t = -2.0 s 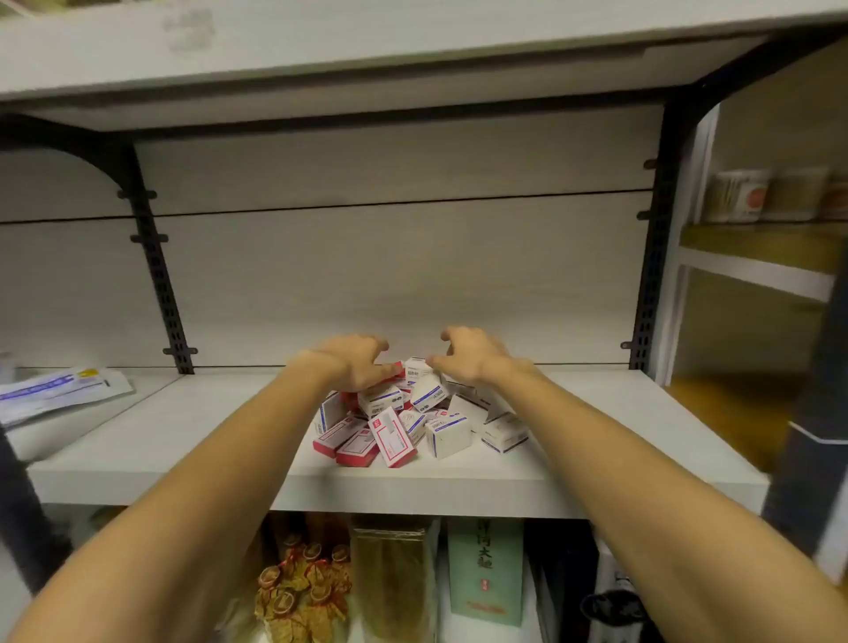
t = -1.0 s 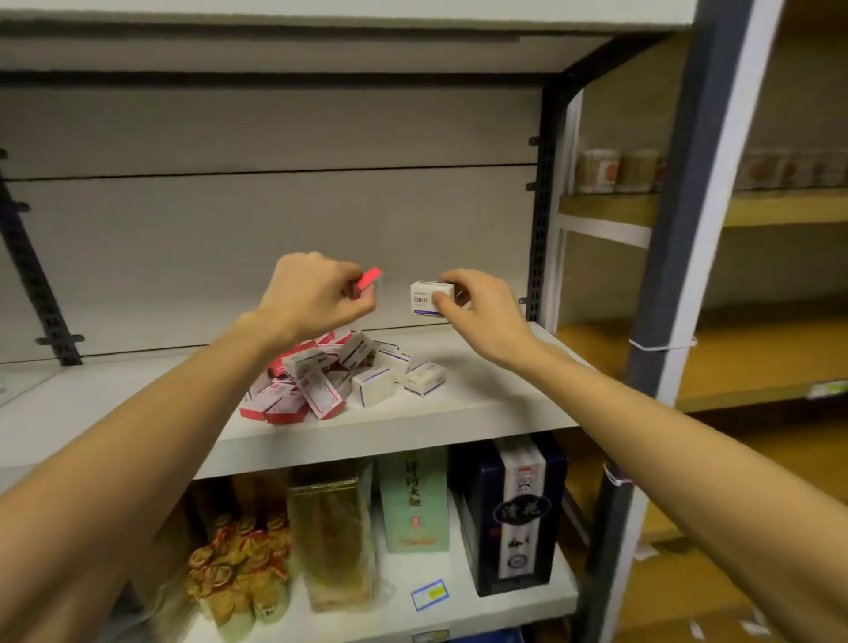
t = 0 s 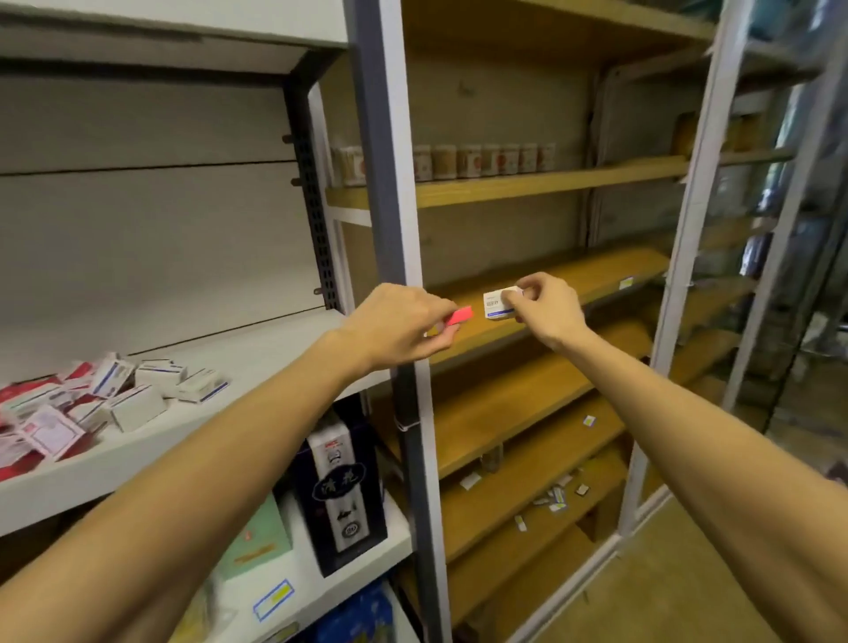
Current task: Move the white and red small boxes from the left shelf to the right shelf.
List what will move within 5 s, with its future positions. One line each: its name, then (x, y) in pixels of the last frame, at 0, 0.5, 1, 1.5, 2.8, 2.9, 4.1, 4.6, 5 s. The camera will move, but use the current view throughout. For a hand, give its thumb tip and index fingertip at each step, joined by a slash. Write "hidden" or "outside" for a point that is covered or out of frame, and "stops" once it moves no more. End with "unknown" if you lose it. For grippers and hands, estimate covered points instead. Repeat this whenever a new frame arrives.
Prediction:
small red box: (457, 317) (530, 307) (565, 268) (567, 264) (491, 293) stops
small white box with blue stripe: (501, 304) (571, 285) (591, 262) (593, 267) (587, 258) stops
left hand: (459, 324)/(448, 325) (524, 309)/(524, 305) (566, 266)/(561, 266) (582, 263)/(567, 256) (518, 287)/(488, 271) (514, 289)/(484, 273) (263, 382)/(196, 375) (178, 393)/(105, 399) (57, 384)/outside
right hand: (504, 290)/(514, 287) (576, 275)/(587, 273) (597, 251)/(601, 250) (591, 261)/(590, 255) (536, 280)/(520, 273) (533, 283)/(517, 276) (305, 368)/(286, 347) (217, 368)/(208, 342) (124, 351)/(121, 336)

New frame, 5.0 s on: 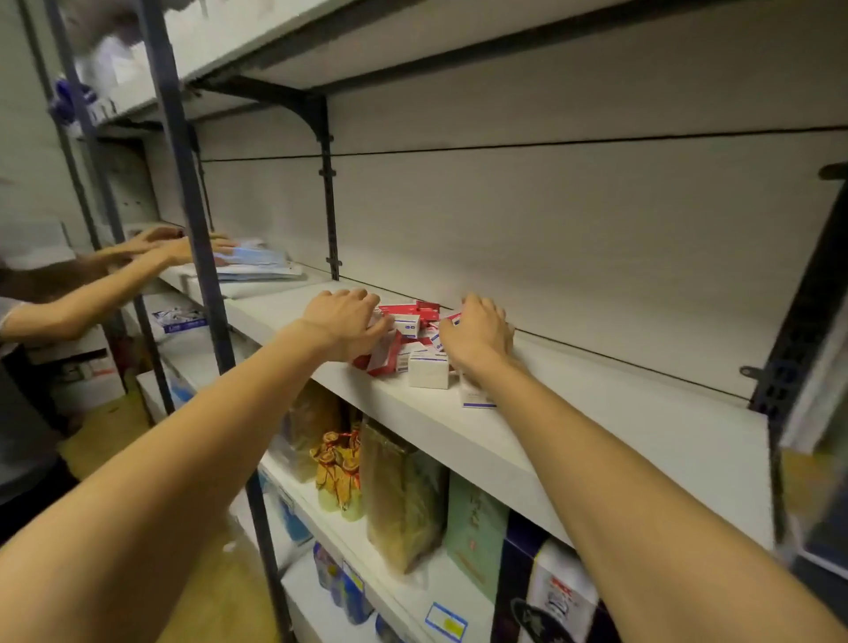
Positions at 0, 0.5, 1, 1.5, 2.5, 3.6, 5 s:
small white box with blue stripe: hidden (370, 322) (370, 321) (373, 287) (587, 498) hidden hidden
small red box: hidden (400, 301) (398, 304) (425, 273) outside hidden outside
left hand: (393, 318)/(374, 302) (386, 287)/(370, 305) (384, 314)/(365, 312) (382, 282)/(373, 280) (581, 528)/(608, 477) unknown
right hand: (447, 317)/(463, 304) (399, 303)/(409, 291) (401, 302)/(410, 303) (431, 271)/(442, 288) outside unknown

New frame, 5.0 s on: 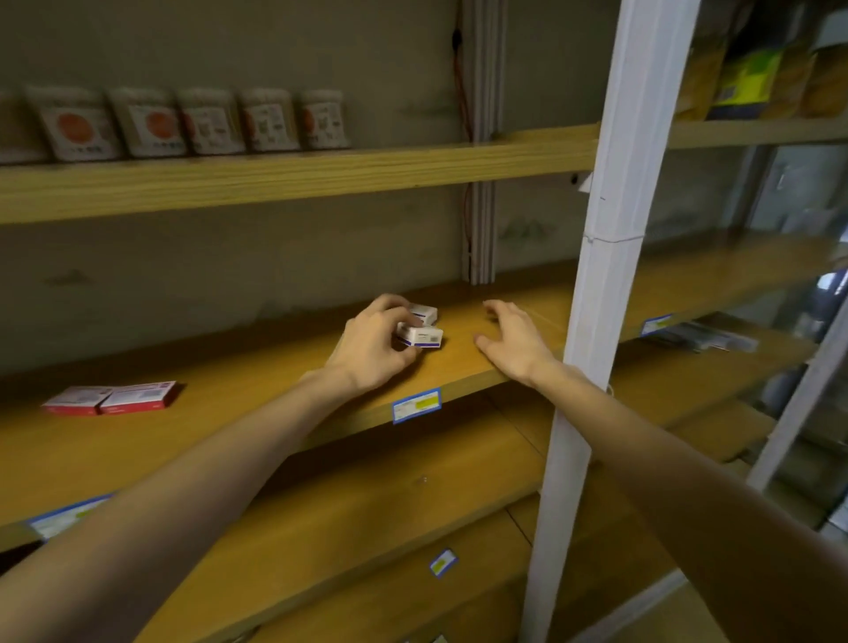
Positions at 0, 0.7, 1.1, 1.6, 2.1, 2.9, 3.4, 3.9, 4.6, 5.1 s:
small white box with blue stripe: (421, 337) (446, 329) (452, 324) stops
left hand: (420, 349)/(421, 329) (407, 356)/(381, 314) (218, 433)/(204, 377) outside outside outside outside outside unknown
right hand: (475, 336)/(483, 302) (450, 324)/(450, 297) (262, 400)/(280, 356) outside outside outside outside outside outside outside

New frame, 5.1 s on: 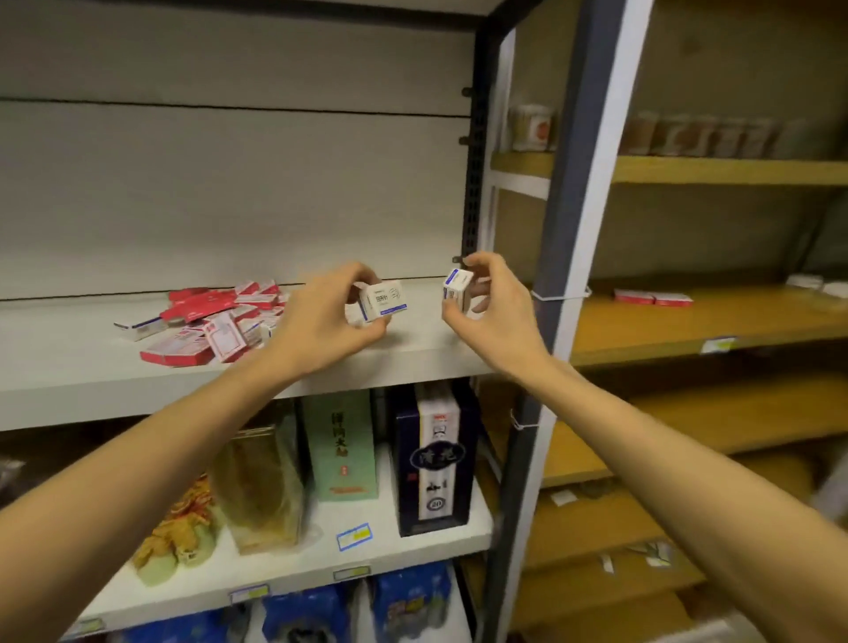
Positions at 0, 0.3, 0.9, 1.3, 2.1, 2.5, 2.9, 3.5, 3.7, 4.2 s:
small white box with blue stripe: (383, 300) (531, 324) (766, 306) (839, 310) (842, 284) outside outside hidden hidden hidden
small white box with blue stripe: (458, 288) (621, 334) (817, 326) outside outside outside outside hidden hidden hidden
left hand: (388, 323)/(377, 290) (526, 349)/(525, 313) (760, 323)/(759, 294) (838, 322)/(819, 299) (826, 291)/(809, 280) (819, 290)/(803, 264) (794, 296)/(753, 272) (690, 338)/(637, 311) (633, 373)/(605, 348) (455, 372)/(416, 340)
right hand: (445, 302)/(463, 264) (604, 339)/(625, 303) (806, 330)/(811, 307) outside outside outside/(847, 272) (822, 288)/(803, 271) (713, 334)/(685, 303) (656, 374)/(625, 348) (509, 409)/(479, 383)

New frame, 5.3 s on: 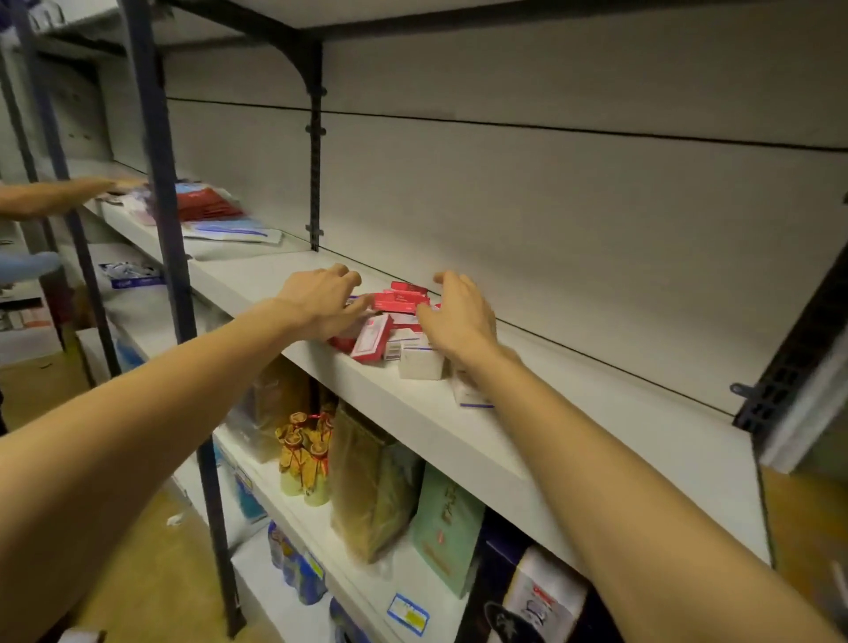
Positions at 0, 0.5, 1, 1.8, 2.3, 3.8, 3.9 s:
small white box with blue stripe: hidden hidden (360, 291) (363, 265) (428, 308) outside outside
small red box: hidden (385, 295) (385, 294) (440, 287) (511, 356) hidden hidden
left hand: (375, 294)/(357, 278) (374, 291)/(370, 284) (367, 292)/(374, 273) (364, 269)/(382, 249) (425, 321)/(457, 290) outside outside
right hand: (423, 302)/(437, 278) (381, 268)/(411, 283) (372, 288)/(410, 287) (408, 289)/(457, 261) (462, 360)/(536, 315) unknown

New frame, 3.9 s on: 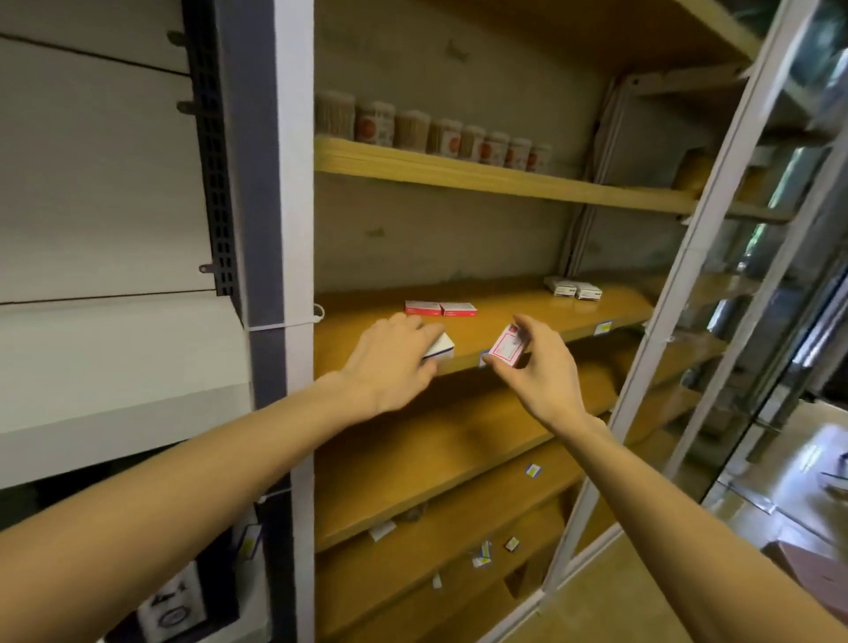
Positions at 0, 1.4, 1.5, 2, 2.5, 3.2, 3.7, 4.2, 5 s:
small white box with blue stripe: (439, 346) (563, 293) (564, 290) (566, 286) (566, 286) hidden hidden hidden hidden
small red box: (509, 345) hidden hidden hidden hidden (478, 320) (478, 320) hidden hidden
left hand: (444, 354)/(448, 321) (564, 298)/(561, 286) (565, 295)/(562, 286) (565, 287)/(554, 267) (523, 292)/(492, 271) (398, 364)/(352, 355) outside outside outside
right hand: (484, 358)/(515, 313) (585, 294)/(587, 270) (585, 291)/(582, 271) (581, 282)/(576, 271) (544, 298)/(530, 273) (435, 377)/(406, 337) (137, 469)/(88, 403) outside outside

